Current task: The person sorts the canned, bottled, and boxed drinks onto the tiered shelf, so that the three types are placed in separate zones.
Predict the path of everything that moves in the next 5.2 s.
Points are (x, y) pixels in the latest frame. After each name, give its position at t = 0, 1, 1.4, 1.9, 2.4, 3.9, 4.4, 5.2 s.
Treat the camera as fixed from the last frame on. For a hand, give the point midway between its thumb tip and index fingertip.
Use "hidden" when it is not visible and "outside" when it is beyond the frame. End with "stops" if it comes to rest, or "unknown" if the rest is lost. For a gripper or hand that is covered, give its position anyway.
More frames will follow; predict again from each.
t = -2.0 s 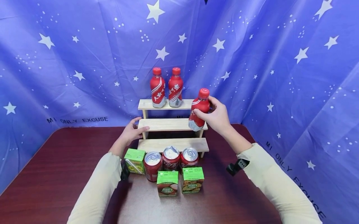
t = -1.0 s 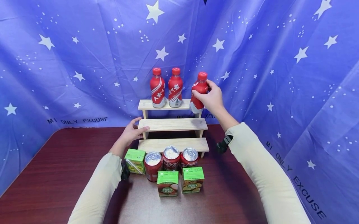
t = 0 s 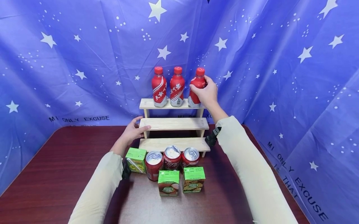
right hand: (199, 79) (197, 78) (196, 78) (196, 77) (198, 81) (200, 119) (199, 143) (203, 171)

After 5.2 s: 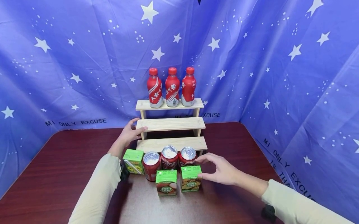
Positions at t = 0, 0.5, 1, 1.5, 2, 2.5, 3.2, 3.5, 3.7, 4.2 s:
green and yellow juice carton: (191, 179) (191, 179) (191, 179) (193, 179) (202, 174) (213, 164) (217, 150) (217, 144) (216, 142) (211, 138)
right hand: (200, 170) (196, 176) (193, 176) (194, 176) (206, 171) (218, 160) (223, 145) (223, 140) (221, 138) (216, 134)

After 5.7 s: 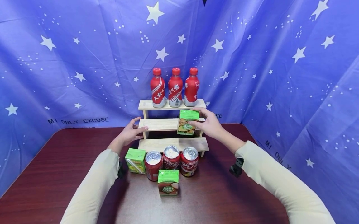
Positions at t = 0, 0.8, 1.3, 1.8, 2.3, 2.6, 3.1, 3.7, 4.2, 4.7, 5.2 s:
green and yellow juice carton: (188, 122) (174, 118) (166, 116) (161, 114) stops
right hand: (192, 116) (177, 110) (169, 107) (164, 106) (163, 104) (162, 105) (163, 104) (165, 103) (171, 106) (172, 117) (176, 128)

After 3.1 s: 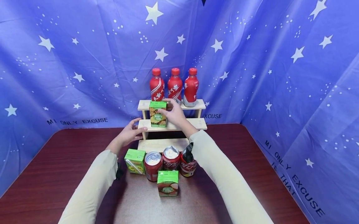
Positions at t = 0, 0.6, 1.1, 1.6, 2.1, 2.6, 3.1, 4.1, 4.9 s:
right hand: (162, 105) (164, 103) (171, 106) (171, 117) (176, 128) (177, 140) (179, 158) (176, 178) (171, 180)

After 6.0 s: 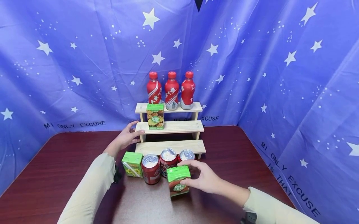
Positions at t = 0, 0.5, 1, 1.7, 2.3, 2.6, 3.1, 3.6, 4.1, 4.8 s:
green and red juice carton: (179, 181) (187, 173) (190, 161) (188, 141) (184, 130) (182, 125) (178, 120) (176, 117) stops
right hand: (182, 175) (190, 166) (195, 154) (193, 134) (189, 122) (187, 119) (182, 113) (179, 109) stops

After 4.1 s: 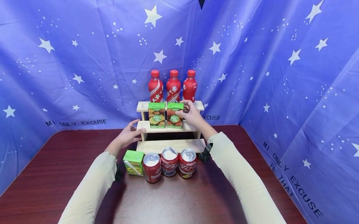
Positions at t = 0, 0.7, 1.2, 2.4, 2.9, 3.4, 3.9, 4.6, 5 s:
right hand: (180, 107) (180, 106) (183, 106) (169, 128) (150, 144) (137, 154) (135, 155) (134, 159) (135, 160)

